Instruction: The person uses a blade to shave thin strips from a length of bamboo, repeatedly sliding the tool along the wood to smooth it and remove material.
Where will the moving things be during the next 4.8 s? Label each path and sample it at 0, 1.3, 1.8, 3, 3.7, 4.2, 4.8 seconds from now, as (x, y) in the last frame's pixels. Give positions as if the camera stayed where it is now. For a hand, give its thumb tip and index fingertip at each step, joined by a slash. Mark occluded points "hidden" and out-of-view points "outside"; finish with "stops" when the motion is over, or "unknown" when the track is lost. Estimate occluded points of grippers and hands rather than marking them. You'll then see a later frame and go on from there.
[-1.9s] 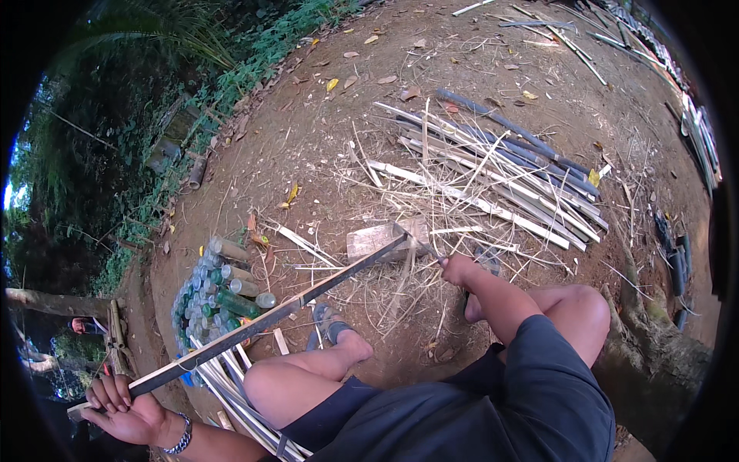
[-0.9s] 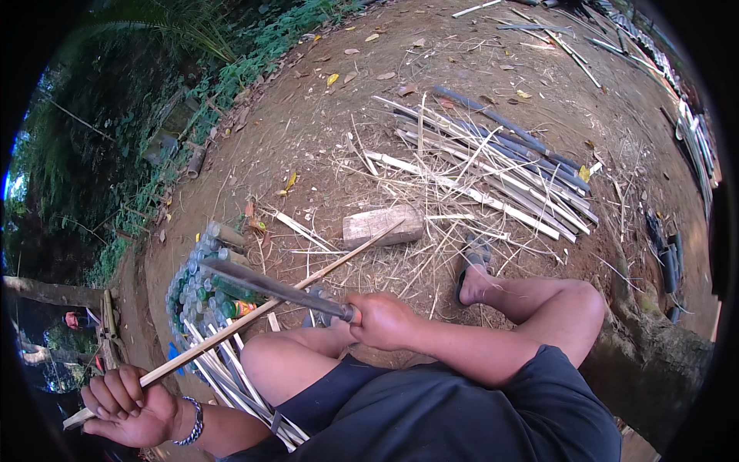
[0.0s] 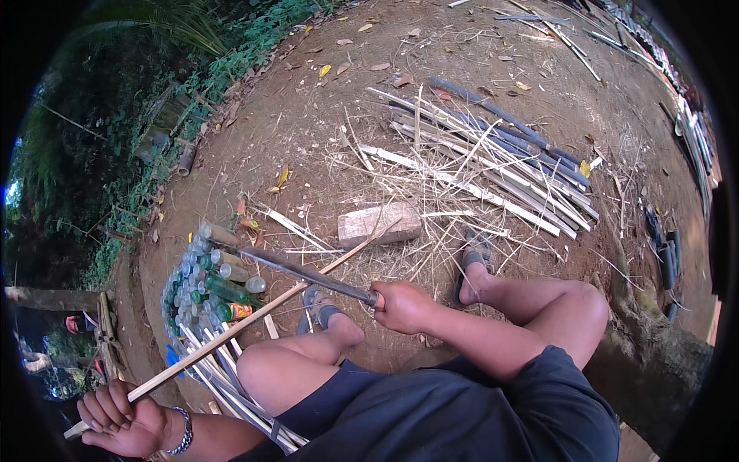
machete: (318, 278) (418, 228) (330, 237) (225, 404) (357, 276) (295, 307) (363, 256)
split bamboo slat with dark skin: (266, 310) (258, 304) (235, 325) (255, 407) (262, 412) (265, 387) (257, 363)
left hand: (82, 440)/(106, 431) (85, 421)/(88, 395) (97, 439)/(100, 417) unknown
right hand: (384, 308)/(385, 296) (434, 257)/(441, 261) (369, 290)/(376, 282) (332, 412)/(324, 392) (394, 327)/(395, 314) (371, 360)/(370, 342) (398, 304)/(401, 296)

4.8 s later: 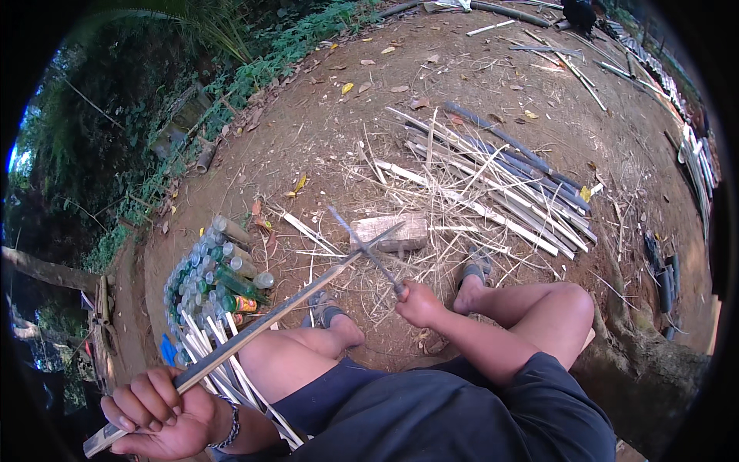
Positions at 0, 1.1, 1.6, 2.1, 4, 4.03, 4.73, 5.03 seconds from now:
machete: (371, 254) (352, 242) (303, 267) (334, 261) (341, 245) (357, 241) (389, 237) (367, 238)
split bamboo slat with dark skin: (277, 313) (282, 271) (281, 273) (280, 274) (285, 262) (285, 261) (284, 259) (280, 268)
left hand: (121, 453)/(134, 427) (70, 373)/(91, 357) (74, 372)/(95, 358) (73, 370)/(96, 356) (79, 351)/(92, 344) (78, 349)/(91, 343) (64, 332)/(83, 326) (70, 340)/(90, 332)
right hand: (400, 300)/(403, 295) (388, 283)/(389, 276) (360, 296)/(363, 287) (379, 286)/(379, 279) (383, 271)/(385, 266) (393, 268)/(395, 265) (412, 261)/(416, 264) (398, 264)/(402, 263)

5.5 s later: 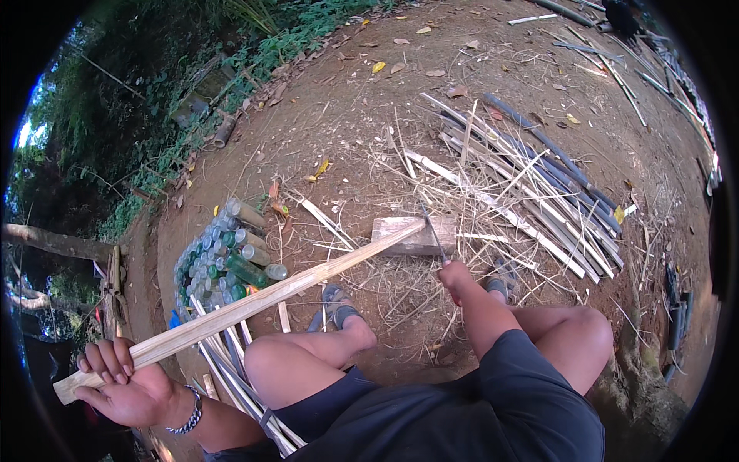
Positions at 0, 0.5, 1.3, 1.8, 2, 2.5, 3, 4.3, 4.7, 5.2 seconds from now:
machete: (436, 239) (437, 251) (380, 291) (337, 300) (313, 314) (309, 315) (329, 317) (407, 284) (439, 265) (647, 224)
split bamboo slat with dark skin: (266, 298) (241, 338) (234, 365) (229, 380) (224, 379) (218, 375) (183, 404) (210, 416) (239, 397) hidden
left hand: (76, 390)/(91, 372) (111, 436)/(106, 389) (116, 442)/(131, 418) (124, 452)/(138, 428) (122, 454)/(136, 429) (109, 452)/(120, 424) (116, 447)/(127, 420) outside outside/(279, 459) (238, 371)/(248, 369)
right hand: (439, 267)/(445, 271) (433, 276)/(441, 274) (376, 303)/(369, 321) (355, 320)/(350, 337) (352, 329)/(348, 345) (350, 334)/(345, 353) (362, 331)/(354, 348) (428, 284)/(425, 302) (450, 275)/(453, 279) (622, 247)/(628, 241)

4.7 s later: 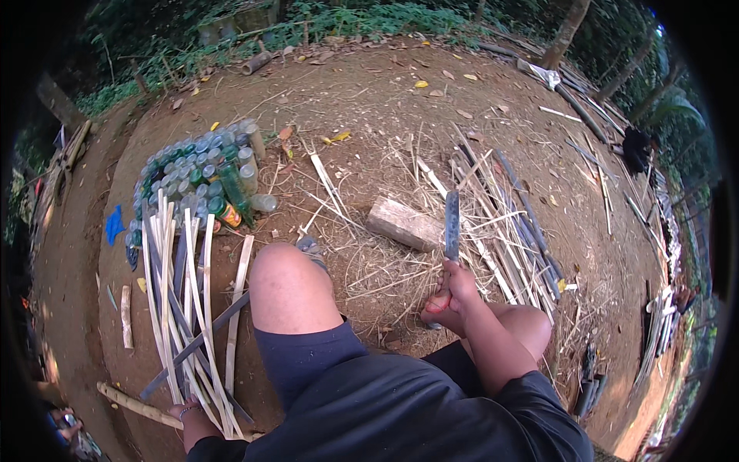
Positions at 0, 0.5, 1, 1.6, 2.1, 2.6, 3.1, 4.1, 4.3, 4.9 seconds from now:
machete: (451, 243) (601, 268) (490, 357) (480, 338) (488, 327) stops
split bamboo slat with dark skin: hidden hidden hidden (494, 255) (494, 255) (494, 255) (483, 255) (559, 284) (584, 260) (649, 223)
left hand: (167, 406)/(178, 403) (179, 284)/(187, 288) (294, 181)/(290, 181) (373, 230)/(372, 222) (358, 227)/(353, 222) (350, 230)/(342, 228) (346, 231)/(339, 228) (390, 233)/(387, 224) (400, 235)/(396, 225) (438, 248)/(438, 235)
right hand: (446, 259)/(445, 265) (576, 285)/(580, 284) (467, 368)/(466, 375) (456, 350)/(460, 357) (518, 277)/(524, 277) (510, 274)/(512, 270) (506, 275)/(505, 273) (566, 304)/(570, 306) (588, 293)/(591, 297) (645, 216)/(646, 216)

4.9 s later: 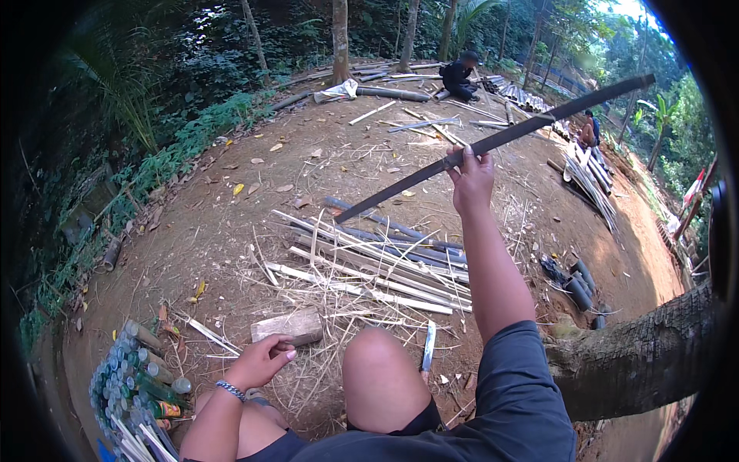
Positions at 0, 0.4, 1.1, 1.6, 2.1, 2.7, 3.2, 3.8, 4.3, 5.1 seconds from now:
machete: (428, 350) (430, 349) (432, 349) (432, 358) (431, 360) (438, 340) (452, 214) (211, 388) (212, 380) (202, 400)
split bamboo slat with dark skin: (485, 144) (318, 231) (176, 294) (176, 309) (181, 318) (163, 340) (165, 353) (211, 393) (223, 390) (225, 390)
left hand: (292, 355)/(290, 341) (221, 267)/(237, 256) (104, 301)/(118, 294) (129, 288)/(142, 280) (87, 299)/(110, 292) (82, 365)/(105, 328) (103, 375)/(121, 354) (159, 438)/(182, 430) (181, 453)/(198, 441) (176, 450)/(200, 443)
right hand: (468, 149)/(470, 148) (350, 223)/(348, 225) (421, 343)/(424, 345) (421, 397)/(435, 394) (424, 379)/(433, 382) (429, 359)/(438, 359) (434, 267)/(438, 258) (265, 412)/(267, 400) (272, 397)/(268, 386) (260, 413)/(258, 404)

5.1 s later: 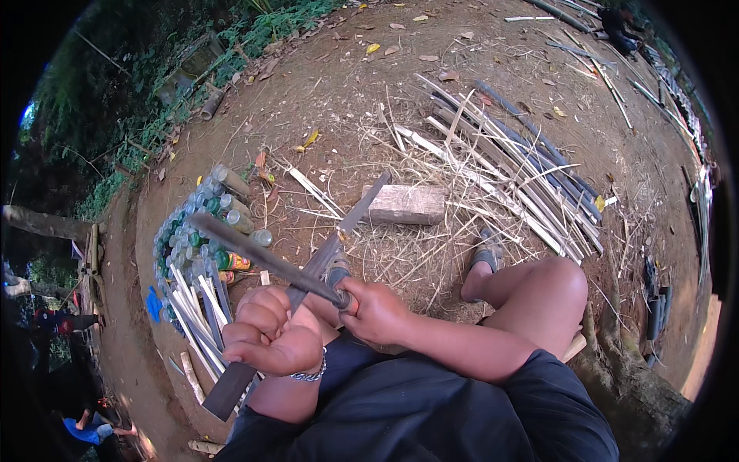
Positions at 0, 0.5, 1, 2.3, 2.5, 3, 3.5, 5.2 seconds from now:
machete: (281, 269) (326, 234) (363, 224) (429, 239) (425, 240) (423, 231) (359, 230) (416, 212)
split bamboo slat with dark skin: (318, 264) (323, 259) (321, 244) (277, 238) (266, 217) (253, 236) (257, 243) (276, 244)
left hand: (224, 356)/(262, 342) (216, 337)/(262, 329) (200, 312)/(249, 315) (165, 293)/(186, 269) (144, 266)/(171, 239) (72, 270)/(80, 253) (80, 289)/(83, 258) (83, 281)/(96, 271)
right hand: (347, 300)/(348, 287) (360, 292)/(363, 275) (365, 287)/(370, 271) (414, 264)/(419, 262) (412, 266)/(420, 264) (411, 264)/(421, 259) (389, 276)/(393, 267) (432, 247)/(434, 244)

